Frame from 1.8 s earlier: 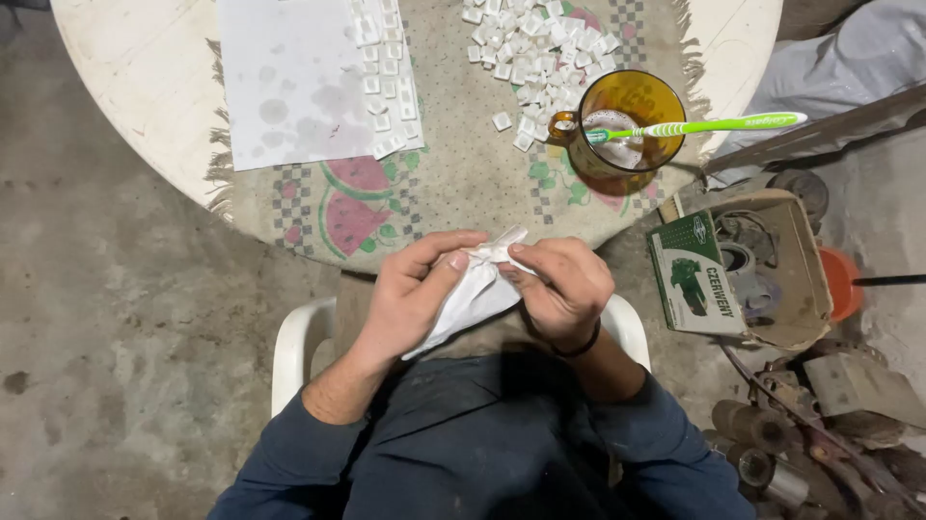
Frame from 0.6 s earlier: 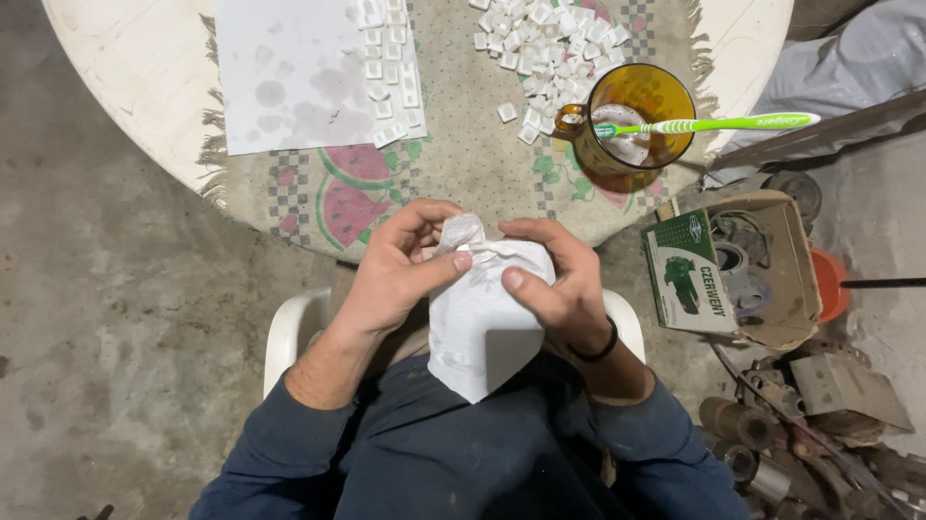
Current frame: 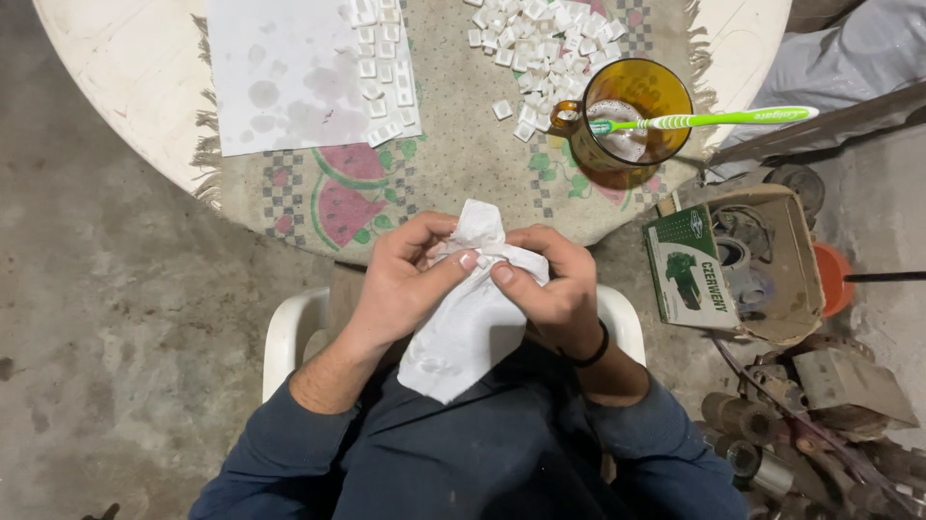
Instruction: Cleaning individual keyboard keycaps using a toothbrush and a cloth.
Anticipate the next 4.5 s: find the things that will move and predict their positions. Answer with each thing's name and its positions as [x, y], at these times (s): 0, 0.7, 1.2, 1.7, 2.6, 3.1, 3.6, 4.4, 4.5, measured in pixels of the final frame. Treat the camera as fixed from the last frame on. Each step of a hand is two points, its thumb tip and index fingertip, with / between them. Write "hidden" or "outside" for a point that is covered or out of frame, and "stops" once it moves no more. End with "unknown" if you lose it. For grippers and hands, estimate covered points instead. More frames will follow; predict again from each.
white paper towel: [469, 311] [453, 310] [473, 320] [475, 305] [481, 291] [454, 304] [469, 292] [481, 285] [480, 286]
white keycap: hidden [479, 268] [488, 266] [483, 268] [472, 260] [383, 210] [322, 88] [358, 112] [358, 116]
left hand: [470, 260]/[470, 236] [478, 275]/[471, 232] [485, 276]/[475, 254] [470, 275]/[466, 250] [461, 269]/[453, 251] [371, 220]/[364, 198] [317, 94]/[331, 81] [347, 124]/[362, 90] [346, 131]/[345, 101]
right hand: [499, 271]/[504, 245] [498, 272]/[490, 256] [515, 266]/[493, 253] [504, 277]/[490, 266] [485, 292]/[486, 262] [487, 293]/[482, 275] [496, 268]/[490, 254] [504, 264]/[498, 249] [503, 264]/[497, 249]

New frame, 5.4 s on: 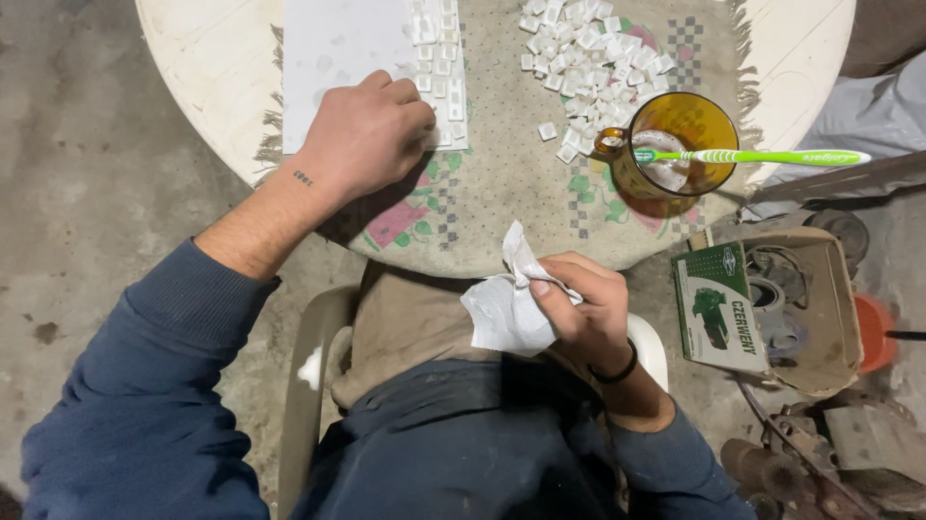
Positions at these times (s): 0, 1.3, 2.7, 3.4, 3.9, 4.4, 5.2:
left hand: [417, 141]/[411, 128] [416, 104]/[420, 93] [386, 124]/[389, 111] [409, 105]/[406, 102] [411, 103]/[404, 93] [413, 95]/[408, 83] [426, 143]/[408, 131]

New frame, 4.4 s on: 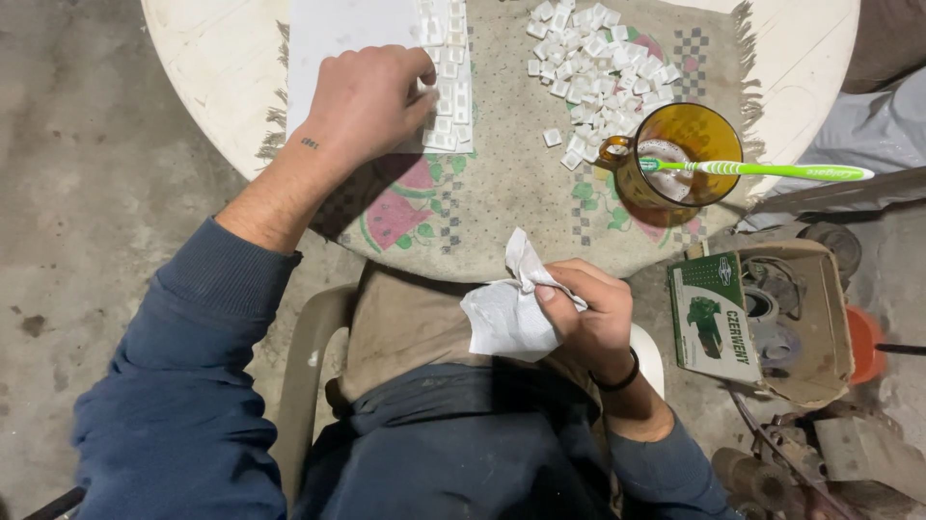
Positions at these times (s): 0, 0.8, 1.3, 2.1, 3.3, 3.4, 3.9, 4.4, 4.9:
white paper towel: [514, 308] [514, 307] [516, 308] [540, 338] [312, 155] stops
green and white toothbrush: [757, 169] [757, 169] [757, 169] [757, 169] [757, 169] [757, 169] [744, 175] [709, 158] [731, 166]
white keycap: [551, 137] [551, 137] [551, 137] [551, 137] [551, 137] [551, 137] [560, 169] [562, 181] [568, 186]
left hand: [425, 96]/[421, 83] [437, 144]/[420, 131] [433, 144]/[419, 131] [514, 330]/[528, 321] [525, 180]/[531, 141] [546, 153]/[541, 125] [560, 179]/[562, 164] [559, 190]/[568, 167] [562, 192]/[580, 171]
right hand: [543, 287]/[539, 272] [540, 287]/[539, 272] [543, 289]/[541, 273] [570, 339]/[595, 303] [568, 289]/[572, 269] [620, 285]/[626, 269] [809, 186]/[780, 148] [783, 160]/[762, 152] [758, 165]/[797, 163]

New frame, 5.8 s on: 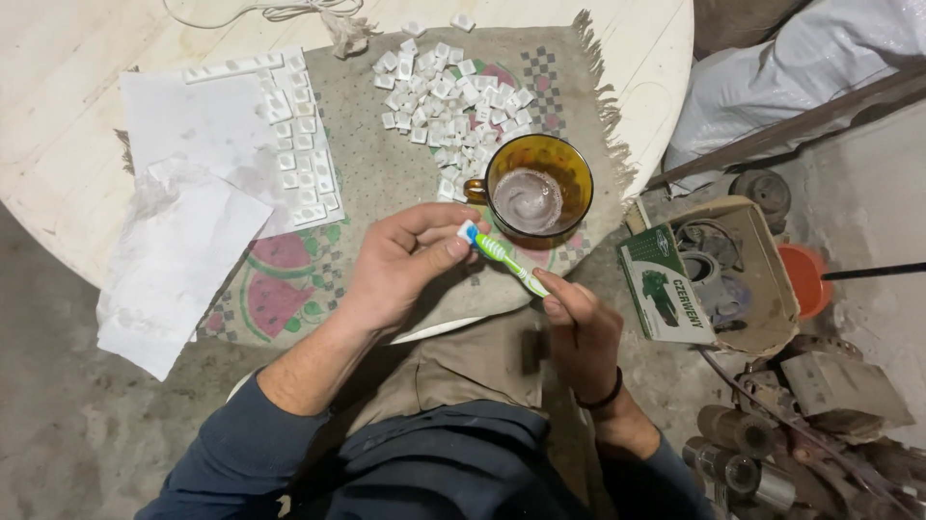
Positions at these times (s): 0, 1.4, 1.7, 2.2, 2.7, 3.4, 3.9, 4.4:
green and white toothbrush: [521, 273] [513, 272] [505, 266] [502, 273] [505, 296] [512, 294] [499, 285] [501, 300]
white keycap: [466, 231] [463, 233] [450, 221] [452, 234] [452, 239] [440, 259] [436, 258] [444, 257]
left hand: [462, 244]/[472, 215] [458, 241]/[477, 218] [444, 235]/[460, 206] [452, 252]/[465, 222] [450, 262]/[457, 229] [436, 278]/[445, 248] [437, 275]/[446, 239] [440, 274]/[451, 245]
right hand: [549, 293]/[542, 270] [543, 294]/[534, 270] [529, 288]/[523, 265] [528, 307]/[524, 268] [525, 330]/[523, 287] [544, 312]/[530, 288] [538, 306]/[529, 281] [538, 314]/[528, 290]

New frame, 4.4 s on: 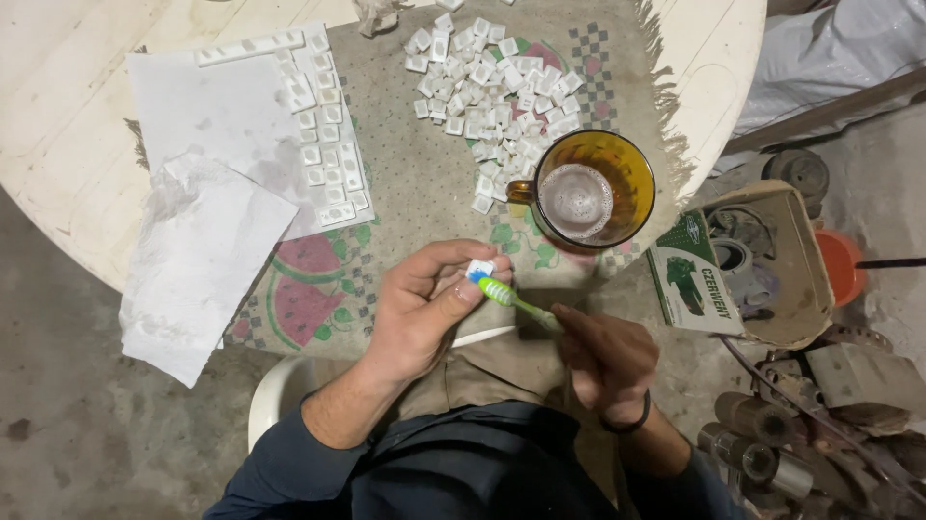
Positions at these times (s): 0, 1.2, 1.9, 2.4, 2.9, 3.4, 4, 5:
green and white toothbrush: [534, 311] [547, 311] [549, 301] [558, 309] [543, 315] [551, 327] stops
white keycap: [479, 270] [487, 284] [491, 280] [492, 279] [497, 287] [488, 302] [496, 308] [505, 317]
left hand: [473, 288]/[486, 254] [479, 292]/[501, 264] [487, 288]/[506, 262] [485, 289]/[503, 263] [498, 305]/[507, 278] [489, 321]/[502, 291] [495, 322]/[507, 298] [510, 333]/[516, 303]
right hand: [573, 327]/[566, 303] [579, 331]/[577, 309] [580, 315]/[578, 300] [591, 325]/[589, 309] [579, 339]/[567, 315] [590, 354]/[576, 329] [578, 348]/[566, 325] [582, 357]/[566, 335]

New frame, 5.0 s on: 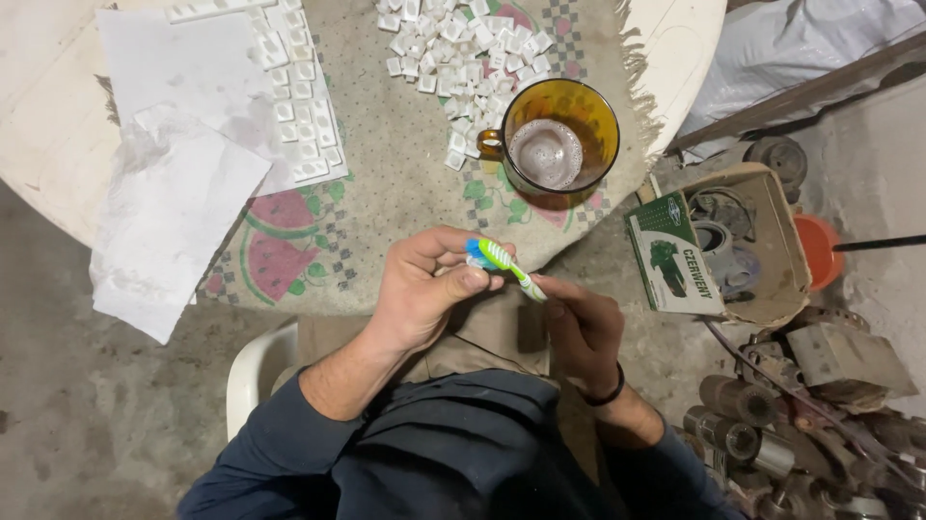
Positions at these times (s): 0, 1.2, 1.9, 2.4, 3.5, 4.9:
green and white toothbrush: [521, 276] [527, 298] [514, 294] [506, 253] [493, 251] [497, 274]
white keycap: [475, 260] [476, 268] [466, 268] [467, 235] [435, 214] [444, 241]
left hand: [479, 274]/[485, 247] [476, 269]/[475, 243] [484, 289]/[488, 260] [458, 245]/[465, 192] [440, 225]/[455, 179] [444, 265]/[464, 218]
right hand: [553, 306]/[537, 284] [560, 325]/[545, 300] [552, 319]/[538, 297] [533, 284]/[531, 260] [523, 283]/[517, 255] [526, 298]/[515, 275]

